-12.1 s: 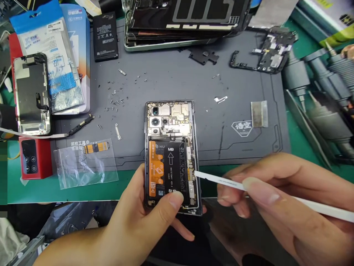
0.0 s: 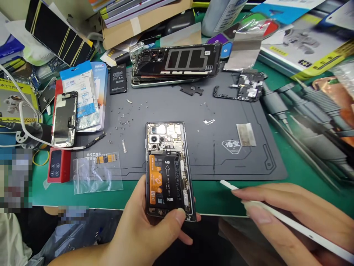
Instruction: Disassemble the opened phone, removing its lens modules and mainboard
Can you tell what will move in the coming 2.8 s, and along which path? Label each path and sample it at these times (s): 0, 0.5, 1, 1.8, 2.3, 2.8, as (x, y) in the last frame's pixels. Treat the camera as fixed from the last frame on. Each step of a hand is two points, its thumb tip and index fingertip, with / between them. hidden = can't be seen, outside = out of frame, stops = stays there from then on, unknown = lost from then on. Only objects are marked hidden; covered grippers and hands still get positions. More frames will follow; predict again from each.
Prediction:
opened phone with exposed battery and mainboard: (168, 170) (168, 170) (169, 169) (167, 181) (165, 181) (164, 185)
white plastic spudger: hidden hidden (278, 154) (257, 126) (261, 126) (266, 126)
left hand: (191, 205)/(176, 187) (191, 205)/(175, 188) (190, 206)/(176, 187) (177, 221)/(168, 195) (178, 219)/(170, 196) (174, 217)/(166, 200)

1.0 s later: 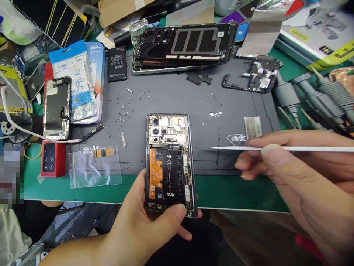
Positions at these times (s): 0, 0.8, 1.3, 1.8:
opened phone with exposed battery and mainboard: (170, 164) (167, 176) (166, 176) (164, 180)
white plastic spudger: (288, 149) (270, 119) (276, 119) (282, 119)
left hand: (192, 202)/(177, 182) (178, 216)/(168, 190) (179, 215)/(170, 191) (175, 213)/(165, 194)
right hand: (256, 149)/(243, 146) (213, 132)/(219, 132) unknown

